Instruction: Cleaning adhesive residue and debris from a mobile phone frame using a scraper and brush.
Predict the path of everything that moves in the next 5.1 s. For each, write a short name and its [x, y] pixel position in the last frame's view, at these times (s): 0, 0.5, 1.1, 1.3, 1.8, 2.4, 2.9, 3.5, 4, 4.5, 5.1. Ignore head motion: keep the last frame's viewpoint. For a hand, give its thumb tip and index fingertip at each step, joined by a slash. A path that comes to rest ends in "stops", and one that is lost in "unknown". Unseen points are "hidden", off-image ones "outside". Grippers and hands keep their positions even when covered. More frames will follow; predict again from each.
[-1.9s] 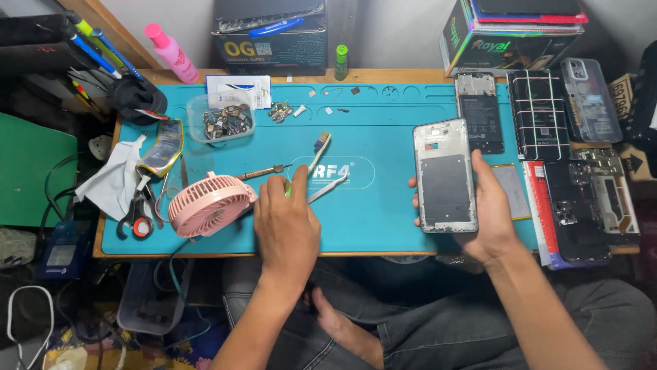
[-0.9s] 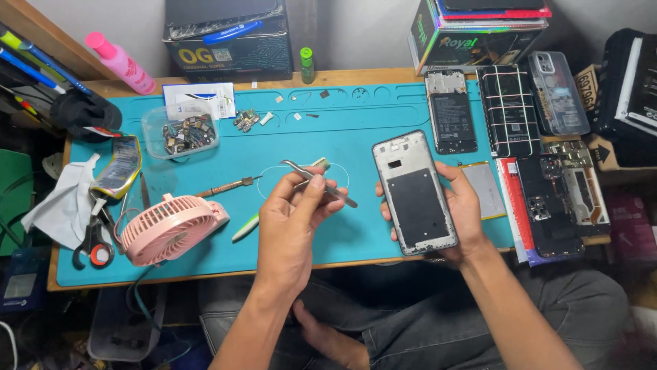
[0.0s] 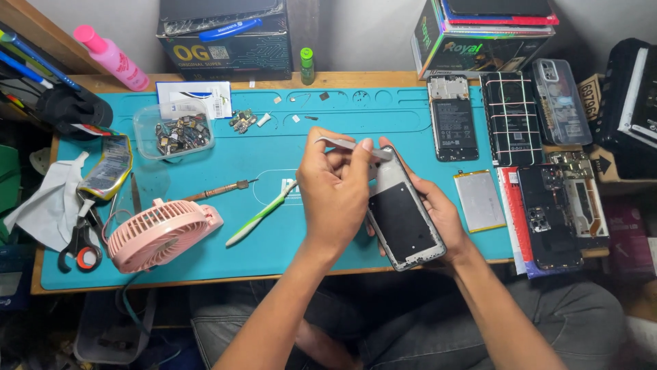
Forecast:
curved metal tweezers: [352, 147] [353, 142] [364, 180] [363, 180] hidden hidden hidden hidden hidden [372, 183] [366, 171]
left hand: [371, 141]/[357, 148] [367, 136]/[357, 144] [380, 180]/[388, 179] [380, 180]/[384, 178] [392, 194]/[391, 185] [395, 207]/[394, 187] [392, 186]/[399, 183] [392, 197]/[394, 180] [389, 196]/[395, 185] [387, 187]/[396, 182] [370, 160]/[374, 166]
right hand: [410, 182]/[388, 149] [411, 179]/[391, 149] [423, 176]/[392, 200] [423, 176]/[391, 204] [420, 181]/[387, 186] [422, 179]/[389, 185] [421, 181]/[387, 181] [417, 182]/[389, 178] [420, 183]/[394, 181] [423, 182]/[396, 183] [414, 184]/[385, 169]

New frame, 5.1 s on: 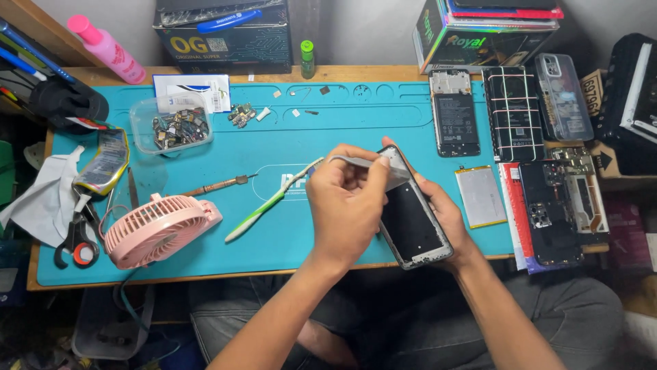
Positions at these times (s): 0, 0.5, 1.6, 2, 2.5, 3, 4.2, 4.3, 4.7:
silver and black phone frame: [407, 209] [405, 198] [403, 184] [405, 184] [402, 184] [399, 181] [400, 194] [394, 189] [394, 189]
curved metal tweezers: [370, 165] [382, 159] [399, 177] [404, 183] [417, 204] [408, 180] [400, 171] [412, 188] [411, 182]
left hand: [374, 154]/[378, 159] [389, 158]/[393, 161] [410, 190]/[414, 190] [414, 196]/[418, 195] [419, 201]/[422, 199] [416, 195]/[420, 191] [410, 178]/[410, 176] [416, 187]/[416, 184] [418, 182]/[418, 180]
right hand: [417, 179]/[388, 164] [421, 168]/[399, 139] [424, 157]/[414, 125] [425, 160]/[414, 126] [423, 159]/[409, 123] [425, 168]/[409, 145] [418, 164]/[400, 137] [418, 168]/[403, 142] [418, 164]/[399, 143]

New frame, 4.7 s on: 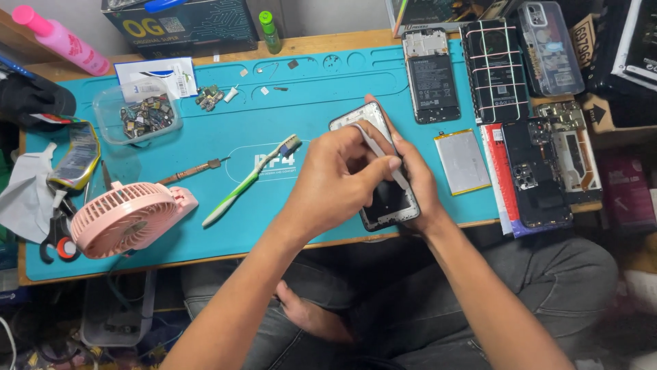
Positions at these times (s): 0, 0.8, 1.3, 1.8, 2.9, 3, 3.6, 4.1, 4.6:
silver and black phone frame: [375, 165] [373, 165] [385, 171] [377, 170] [379, 170] [375, 163] [417, 146] [422, 150] [422, 148]
curved metal tweezers: [382, 155] [385, 164] [363, 120] [348, 111] [383, 165] [390, 177] [337, 194] [360, 198] [353, 188]
left hand: [389, 155]/[389, 153] [390, 164]/[393, 158] [368, 123]/[369, 122] [365, 123]/[367, 123] [391, 169]/[392, 167] [397, 182]/[398, 180] [350, 191]/[354, 192] [369, 194]/[371, 200] [370, 192]/[373, 199]
right hand: [395, 137]/[378, 116] [398, 129]/[381, 101] [398, 137]/[378, 108] [393, 141]/[367, 114] [397, 136]/[377, 108] [393, 138]/[375, 103] [469, 134]/[401, 102] [472, 148]/[410, 105] [473, 150]/[411, 107]

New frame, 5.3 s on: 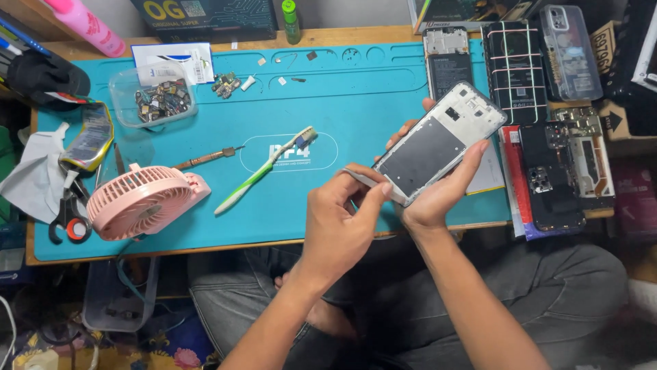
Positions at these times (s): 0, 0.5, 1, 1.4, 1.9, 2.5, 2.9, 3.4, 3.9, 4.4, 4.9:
silver and black phone frame: [439, 144] [444, 148] [416, 167] [386, 194] [390, 192] [389, 195] [396, 194] [392, 199] [421, 181] [395, 173] [391, 175]
curved metal tweezers: [375, 186] [355, 176] [325, 155] [332, 132] [336, 179] [338, 186] [333, 186] [339, 204] [291, 181] [288, 179] [285, 182]
left hand: [384, 188]/[386, 193] [365, 176]/[369, 173] [328, 150]/[348, 150] [349, 132]/[360, 128] [354, 179]/[362, 153] [356, 174]/[363, 155] [361, 154]/[369, 150] [363, 161]/[369, 157] [305, 191]/[296, 177] [298, 187]/[289, 184] [298, 187]/[288, 182]
right hand: [493, 147]/[431, 102] [495, 148]/[437, 100] [525, 243]/[453, 132] [408, 123]/[347, 119] [412, 131]/[354, 128] [409, 134]/[352, 134] [414, 122]/[364, 138] [415, 128]/[363, 145] [430, 127]/[401, 128] [399, 140]/[397, 125] [398, 144]/[396, 125]

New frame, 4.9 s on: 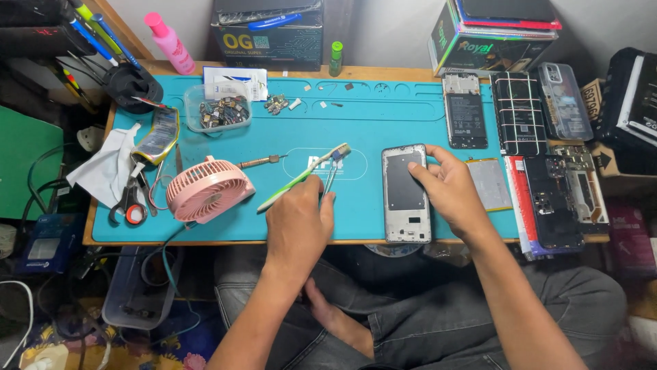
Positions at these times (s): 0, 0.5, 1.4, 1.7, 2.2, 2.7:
silver and black phone frame: [407, 193] [421, 191] [428, 193] [425, 192] [433, 191] [423, 193]
green and white toothbrush: [304, 177] [307, 172] [379, 176] [386, 180] [382, 205] [318, 216]
left hand: [328, 196]/[319, 192] [311, 177]/[302, 170] [369, 186]/[380, 171] [360, 188]/[385, 168] [363, 210]/[388, 198] [324, 235]/[319, 215]
right hand: [414, 166]/[411, 151] [425, 164]/[422, 151] [452, 140]/[409, 142] [445, 144]/[404, 158] [452, 137]/[411, 153] [445, 150]/[399, 143]

